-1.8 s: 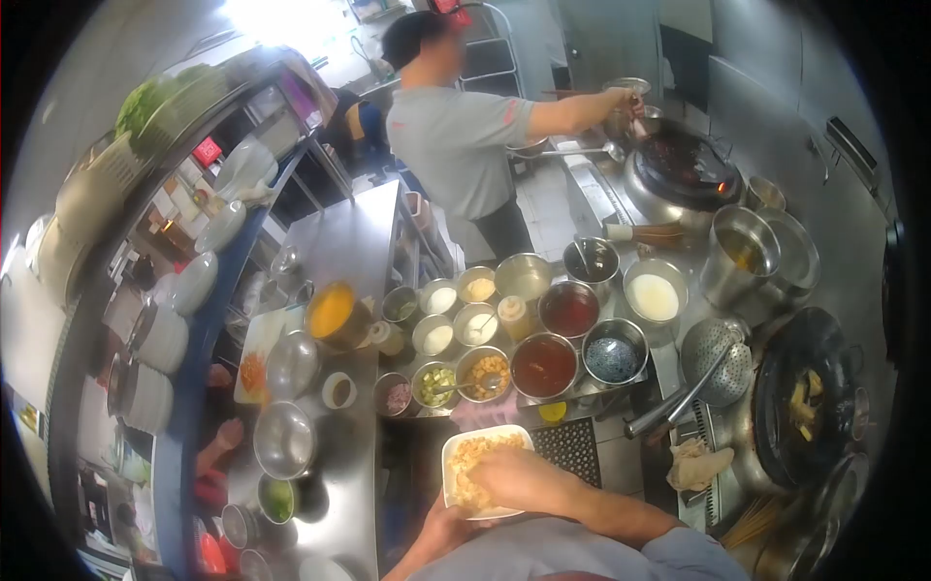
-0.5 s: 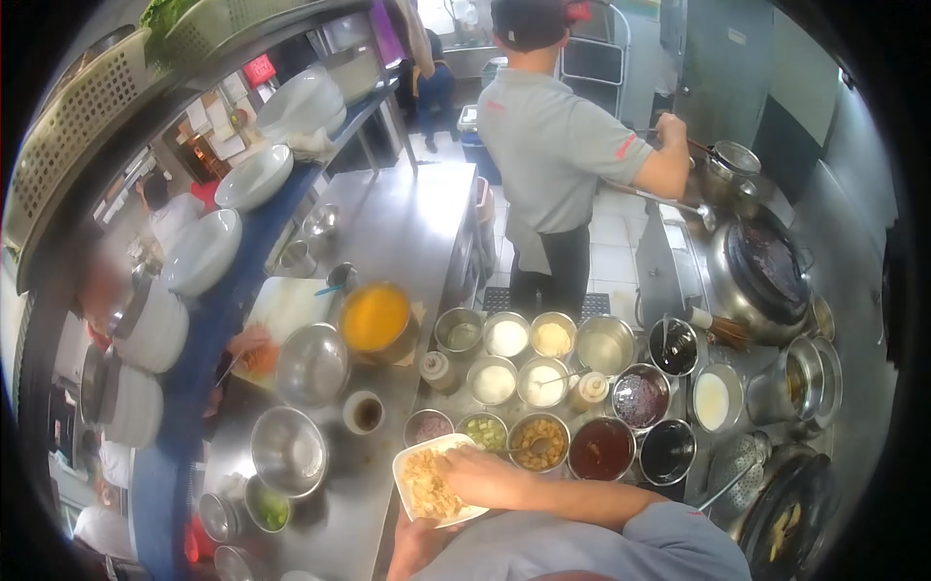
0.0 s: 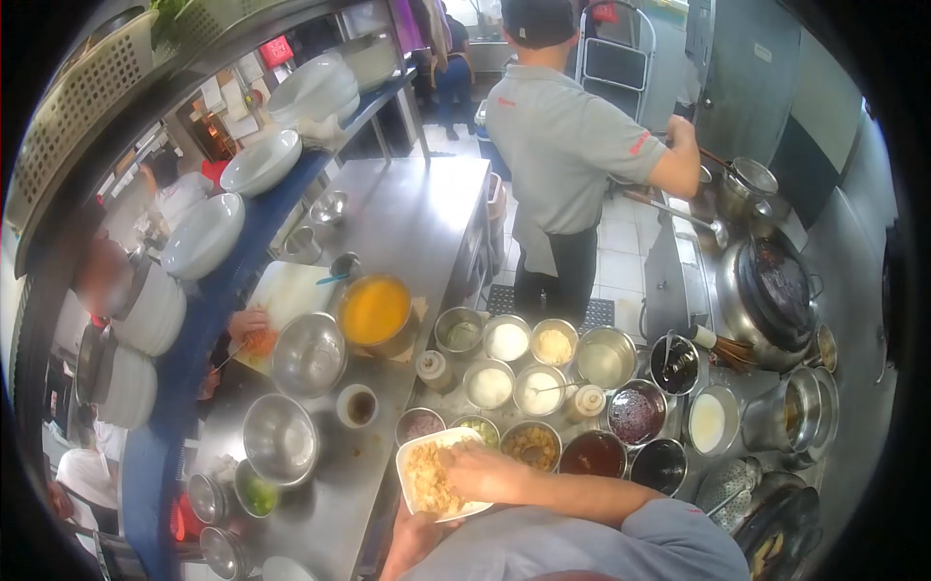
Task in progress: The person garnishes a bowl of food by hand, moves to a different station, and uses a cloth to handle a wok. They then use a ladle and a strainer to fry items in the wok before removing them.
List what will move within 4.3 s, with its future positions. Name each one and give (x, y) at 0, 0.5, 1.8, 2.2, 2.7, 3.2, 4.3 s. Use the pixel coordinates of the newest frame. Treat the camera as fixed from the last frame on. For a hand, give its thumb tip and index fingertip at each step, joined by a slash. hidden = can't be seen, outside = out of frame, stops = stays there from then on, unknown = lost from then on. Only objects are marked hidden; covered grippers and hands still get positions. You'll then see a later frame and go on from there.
white square dish of golden food: (444, 475) (451, 475) (468, 469) (460, 468) (453, 472) stops
left hand: (446, 517)/(438, 477) (440, 511)/(436, 474) (454, 509)/(458, 471) (443, 505)/(450, 469) (437, 519)/(440, 473) (438, 519)/(441, 476) (436, 519)/(433, 473)
right hand: (459, 482)/(454, 464) (464, 471)/(456, 465) (455, 469)/(452, 454) (443, 476)/(446, 459) (436, 473)/(436, 474) (440, 466)/(450, 466) (459, 483)/(440, 462)

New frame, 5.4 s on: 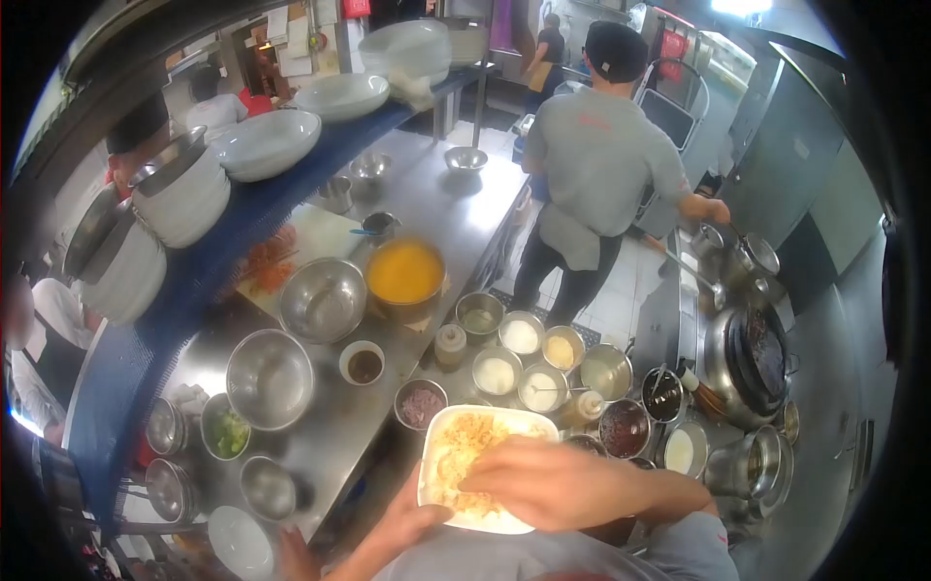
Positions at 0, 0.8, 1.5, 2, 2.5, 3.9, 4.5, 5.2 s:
white square dish of golden food: (486, 469) (423, 451) (343, 456) (343, 422) stops
pink cloth: hidden hidden (435, 461) (461, 460) (487, 476) hidden (476, 462) (476, 462)
left hand: (446, 514)/(445, 458) (414, 493)/(403, 452) (351, 481)/(340, 469) (348, 450)/(341, 451) (397, 500)/(396, 491) (507, 516)/(525, 502) (325, 465)/(338, 473) (326, 468)/(336, 469)
right hand: (503, 488)/(476, 489) (443, 456)/(433, 451) (469, 472)/(456, 465) (461, 470)/(459, 465) (509, 510)/(506, 503) (428, 375)/(427, 369) (372, 372)/(374, 369) (362, 368)/(363, 368)

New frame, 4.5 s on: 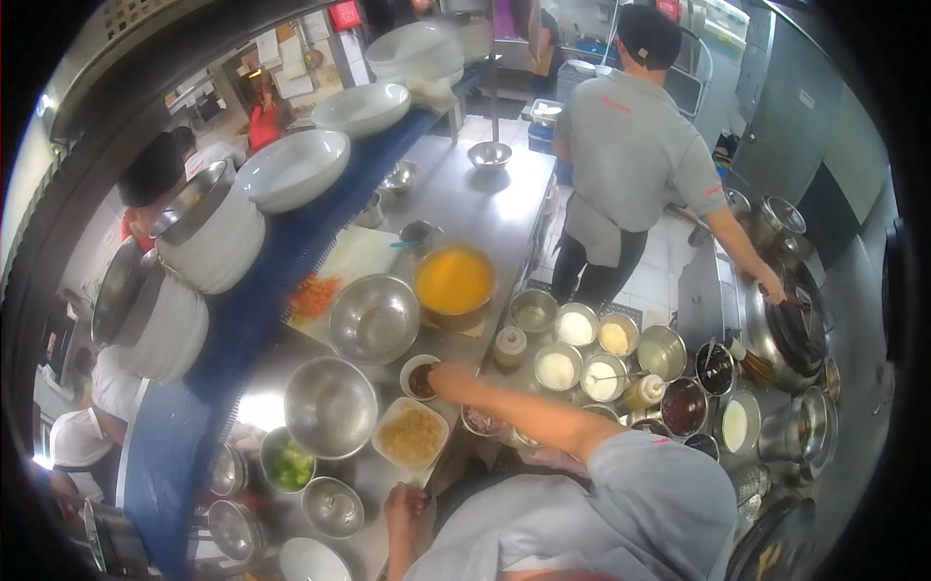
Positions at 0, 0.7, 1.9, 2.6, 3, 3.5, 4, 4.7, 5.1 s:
white square dish of golden food: (412, 434) (412, 434) (423, 440) (433, 444) (440, 447) (451, 450) (463, 437) (512, 461) (511, 478)
left hand: (400, 486)/(414, 492) (400, 488)/(410, 487) (427, 471)/(413, 459) (434, 477)/(419, 465) (439, 482)/(426, 469) (445, 487)/(434, 472) (446, 479)/(434, 459) (455, 498)/(450, 461) (451, 515)/(450, 477)
right hand: (436, 387)/(438, 383) (424, 383)/(425, 383) (425, 437)/(423, 434) (448, 445)/(446, 440) (460, 452)/(456, 448) (460, 445)/(461, 442) (476, 439)/(454, 424) (562, 446)/(491, 446) (553, 513)/(512, 515)

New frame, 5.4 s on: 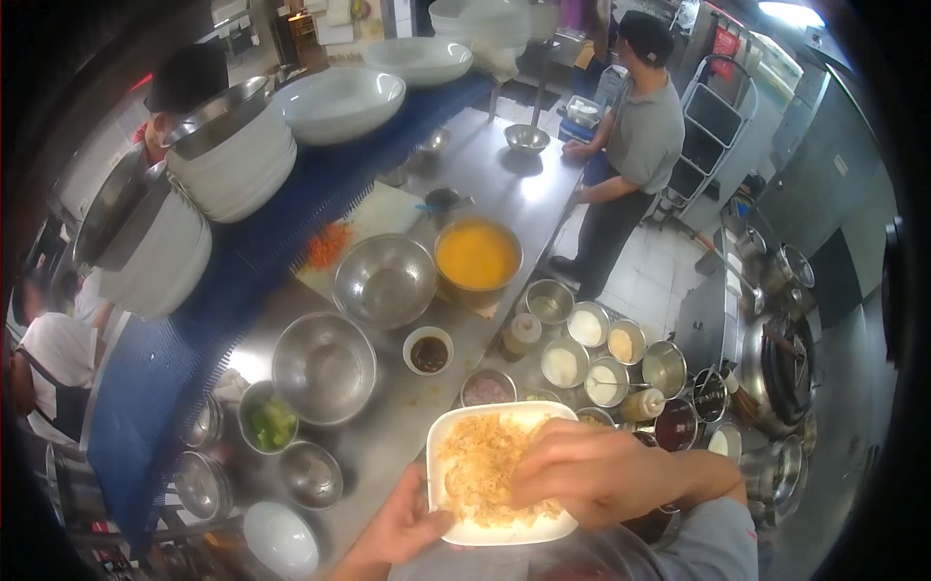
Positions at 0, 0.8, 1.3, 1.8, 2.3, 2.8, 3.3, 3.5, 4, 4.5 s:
white square dish of golden food: (503, 474) (419, 441) (397, 414) hidden hidden hidden hidden hidden hidden hidden
left hand: (453, 514)/(446, 474) (420, 481)/(408, 457) (399, 448)/(406, 452) (512, 516)/(506, 515) (535, 535)/(536, 528) outside outside outside (500, 508)/(500, 496) (488, 505)/(486, 494)
right hand: (548, 498)/(510, 499) (415, 446)/(406, 433) (537, 465)/(531, 462) outside outside unknown

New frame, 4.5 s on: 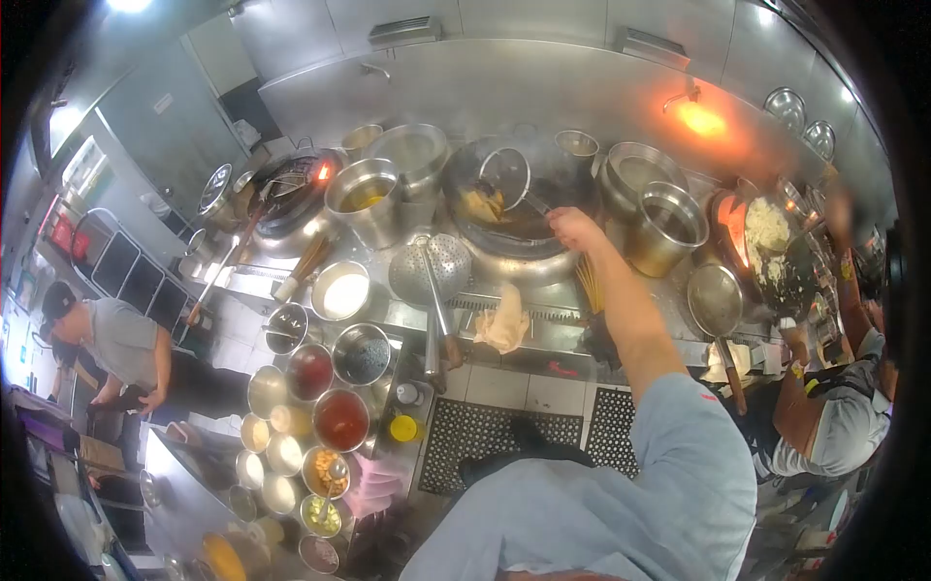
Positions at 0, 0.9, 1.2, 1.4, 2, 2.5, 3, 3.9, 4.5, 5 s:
fine mesh strainer with metal handle: (505, 179) (545, 167) (572, 170) (529, 189) (512, 166) (518, 180) (528, 157) (485, 170) (522, 188) (524, 191)
right hand: (552, 223)/(544, 219) (594, 228)/(591, 220) (602, 217)/(603, 218) (559, 234)/(565, 239) (577, 221)/(572, 213) (565, 233)/(562, 227) (570, 201)/(566, 194) (560, 221)/(555, 212) (592, 246)/(584, 236) (567, 232)/(562, 229)

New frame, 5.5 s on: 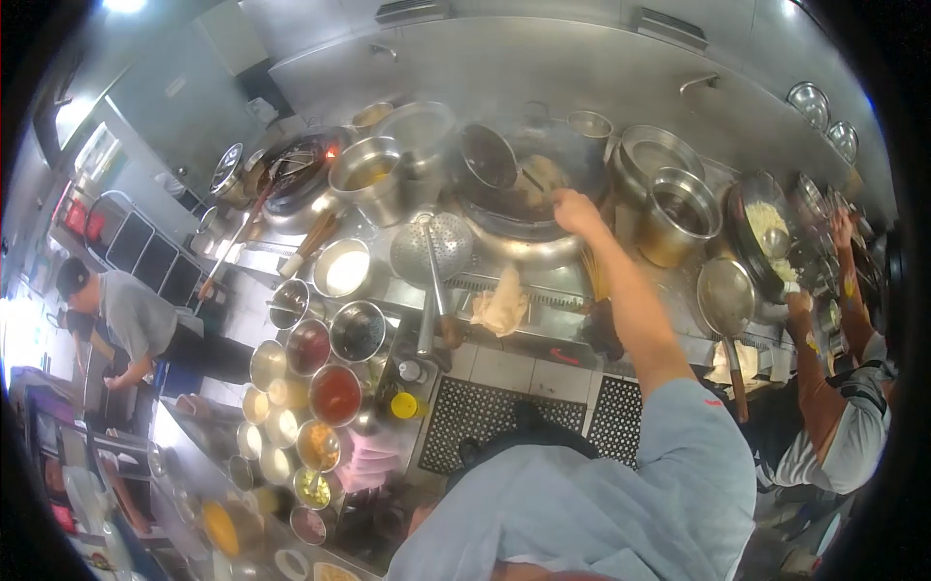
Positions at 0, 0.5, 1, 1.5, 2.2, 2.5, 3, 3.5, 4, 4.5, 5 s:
fine mesh strainer with metal handle: (489, 157) (524, 175) (533, 162) hidden hidden hidden hidden hidden hidden hidden hidden
left hand: (437, 506)/(436, 507) (475, 520)/(474, 514) (505, 549)/(503, 549) (439, 539)/(438, 537) (402, 535)/(393, 527) (389, 532)/(387, 530) (392, 526)/(400, 531) (403, 527)/(404, 525) (404, 534)/(408, 532) outside (350, 569)/(341, 567)
right hand: (561, 207)/(552, 196) (623, 183)/(620, 174) (591, 223)/(588, 204) (385, 419)/(374, 409) (319, 452)/(315, 449) (324, 442)/(319, 438) (354, 424)/(351, 420) (346, 425)/(342, 423) (335, 439)/(332, 436) (337, 445)/(334, 443) (338, 559)/(316, 558)

